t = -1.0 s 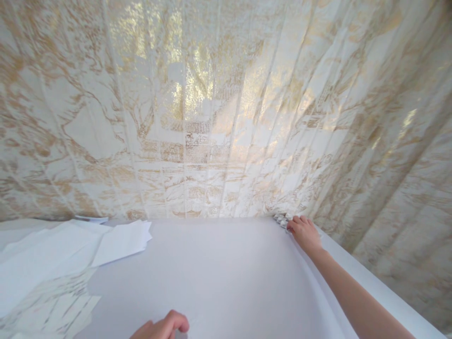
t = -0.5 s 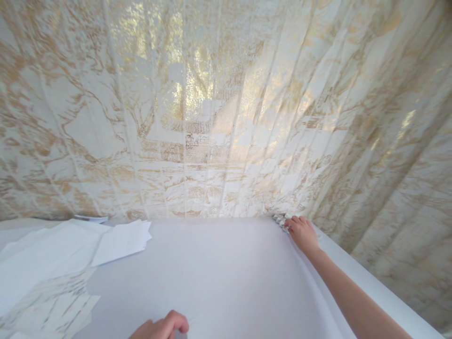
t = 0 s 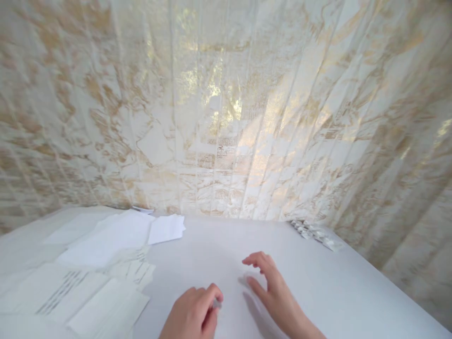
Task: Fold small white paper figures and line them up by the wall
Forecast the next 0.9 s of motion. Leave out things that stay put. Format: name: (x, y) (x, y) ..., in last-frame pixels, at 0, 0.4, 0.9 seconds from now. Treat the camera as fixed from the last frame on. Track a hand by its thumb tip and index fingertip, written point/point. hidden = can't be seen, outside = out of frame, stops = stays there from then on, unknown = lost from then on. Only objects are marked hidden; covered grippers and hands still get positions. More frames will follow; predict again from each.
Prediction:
small printed paper sheet: hidden (130, 284) (132, 307)
left hand: (208, 311)/(221, 310) (133, 333)/(148, 302) (118, 320)/(124, 301)
right hand: (254, 275)/(245, 265) (237, 303)/(226, 290) (236, 304)/(223, 297)

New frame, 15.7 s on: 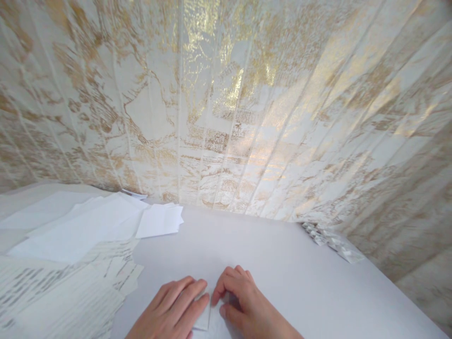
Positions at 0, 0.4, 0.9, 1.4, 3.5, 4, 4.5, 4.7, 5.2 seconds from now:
small printed paper sheet: (205, 318) (209, 325) (208, 330) (212, 315) hidden hidden (217, 312) (211, 322) (212, 316)
right hand: (232, 313)/(213, 308) (223, 311)/(209, 306) (224, 326)/(201, 303) (229, 331)/(212, 296) unknown

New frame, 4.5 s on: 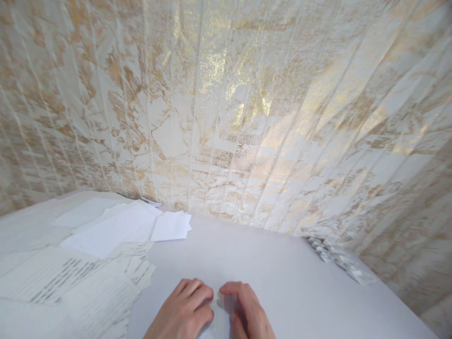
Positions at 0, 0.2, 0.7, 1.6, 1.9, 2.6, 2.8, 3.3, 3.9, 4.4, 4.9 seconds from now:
small printed paper sheet: (218, 315) (213, 324) (214, 320) (212, 326) (214, 326) (218, 330) (217, 331) (216, 322) (214, 317) (214, 320) (214, 321)
left hand: (208, 322)/(208, 327) (206, 313)/(207, 322) unknown
right hand: (240, 320)/(222, 300) (237, 331)/(211, 299) (225, 321)/(212, 309) (231, 308)/(216, 302) (231, 308)/(217, 303) (223, 305)/(222, 318) (223, 305)/(225, 322) (230, 318)/(226, 324) (227, 319)/(224, 325) (231, 327)/(225, 331) (221, 335)/(221, 330)

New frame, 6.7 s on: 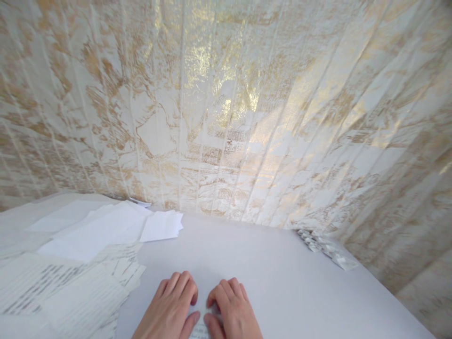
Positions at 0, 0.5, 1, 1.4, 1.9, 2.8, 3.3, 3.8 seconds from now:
left hand: (191, 309)/(197, 313) (190, 316)/(204, 304) (198, 322)/(213, 313) (189, 324)/(208, 294) (196, 313)/(198, 320) (195, 300)/(196, 310) (194, 298)/(195, 305) (190, 302)/(198, 307)
right hand: (212, 322)/(206, 310) (236, 326)/(213, 298) (207, 335)/(210, 314) (227, 311)/(220, 314) (216, 317)/(213, 316) (219, 303)/(220, 307) (213, 304)/(204, 310) (207, 312)/(206, 321)

